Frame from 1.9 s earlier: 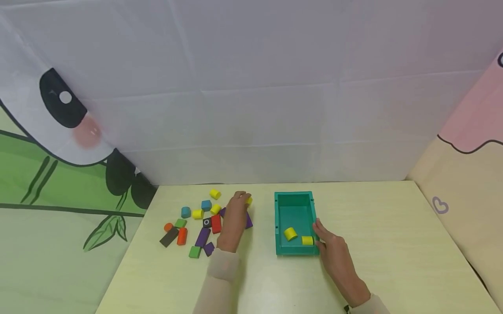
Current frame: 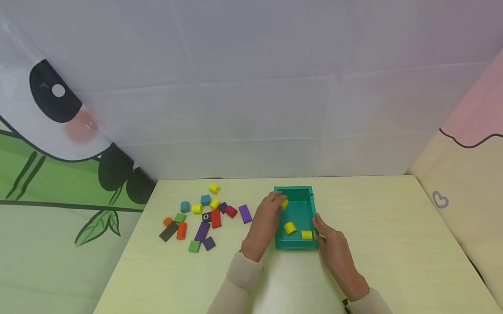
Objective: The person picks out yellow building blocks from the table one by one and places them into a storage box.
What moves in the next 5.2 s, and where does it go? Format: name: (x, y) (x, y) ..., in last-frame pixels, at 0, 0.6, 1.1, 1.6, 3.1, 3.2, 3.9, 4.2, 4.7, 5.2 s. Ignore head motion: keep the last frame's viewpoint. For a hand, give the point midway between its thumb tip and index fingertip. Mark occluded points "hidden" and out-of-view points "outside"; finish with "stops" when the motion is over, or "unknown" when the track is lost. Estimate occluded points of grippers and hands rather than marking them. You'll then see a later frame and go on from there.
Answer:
left hand: (278, 202) (283, 206) (285, 207) (286, 210) (289, 214) stops

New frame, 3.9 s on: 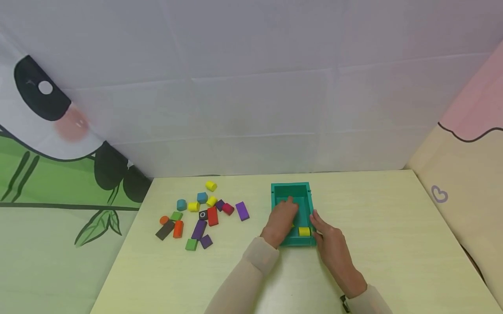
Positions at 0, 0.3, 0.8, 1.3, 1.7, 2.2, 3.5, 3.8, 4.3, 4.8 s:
left hand: (286, 211) (286, 211) (287, 210) (287, 211) (287, 209) (274, 200) (239, 198) (225, 199) (210, 200) (207, 200)

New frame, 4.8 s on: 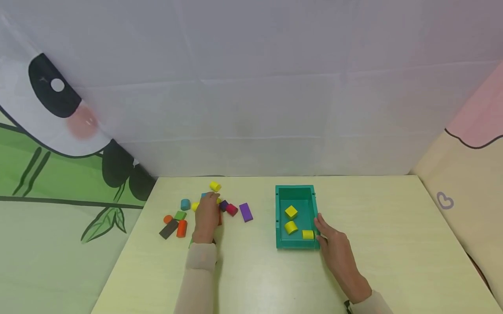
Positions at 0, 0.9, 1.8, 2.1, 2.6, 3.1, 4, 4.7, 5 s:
yellow cylinder block: (219, 200) (219, 201) (219, 202) (218, 203) (218, 202) (224, 199) (242, 198) (256, 197) (261, 197)
left hand: (211, 200) (212, 201) (212, 202) (212, 203) (211, 202) (214, 198) (232, 198) (246, 197) (252, 197)

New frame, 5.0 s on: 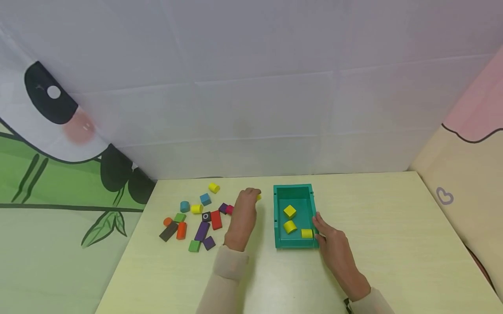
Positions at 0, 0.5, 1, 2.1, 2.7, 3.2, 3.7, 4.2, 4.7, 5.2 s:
yellow cylinder block: (259, 197) (265, 198) (277, 200) hidden hidden hidden hidden hidden hidden (301, 219)
left hand: (250, 198) (258, 199) (269, 200) (291, 214) (296, 219) (298, 222) (298, 224) (298, 225) (299, 224) (290, 214)

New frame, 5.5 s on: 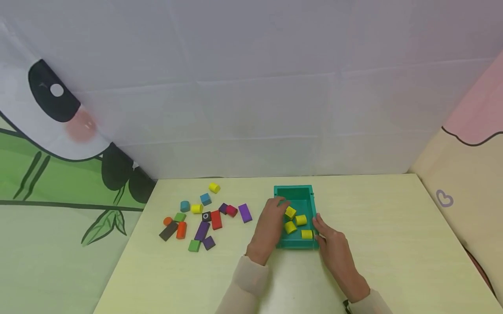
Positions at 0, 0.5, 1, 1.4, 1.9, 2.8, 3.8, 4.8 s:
left hand: (278, 207) (259, 198) (240, 197) (229, 199) (213, 202) (195, 205) stops

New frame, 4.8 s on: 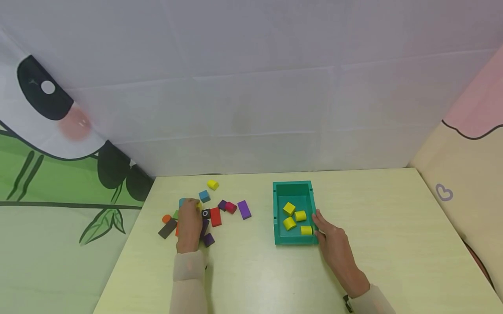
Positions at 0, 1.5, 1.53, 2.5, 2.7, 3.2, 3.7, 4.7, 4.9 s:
yellow cylinder block: (200, 206) (224, 203) (224, 203) (244, 199) (249, 199) (256, 199) (264, 198) (284, 198) (288, 199)
left hand: (192, 204) (217, 202) (217, 202) (238, 199) (242, 199) (251, 199) (260, 198) (276, 198) (280, 199)

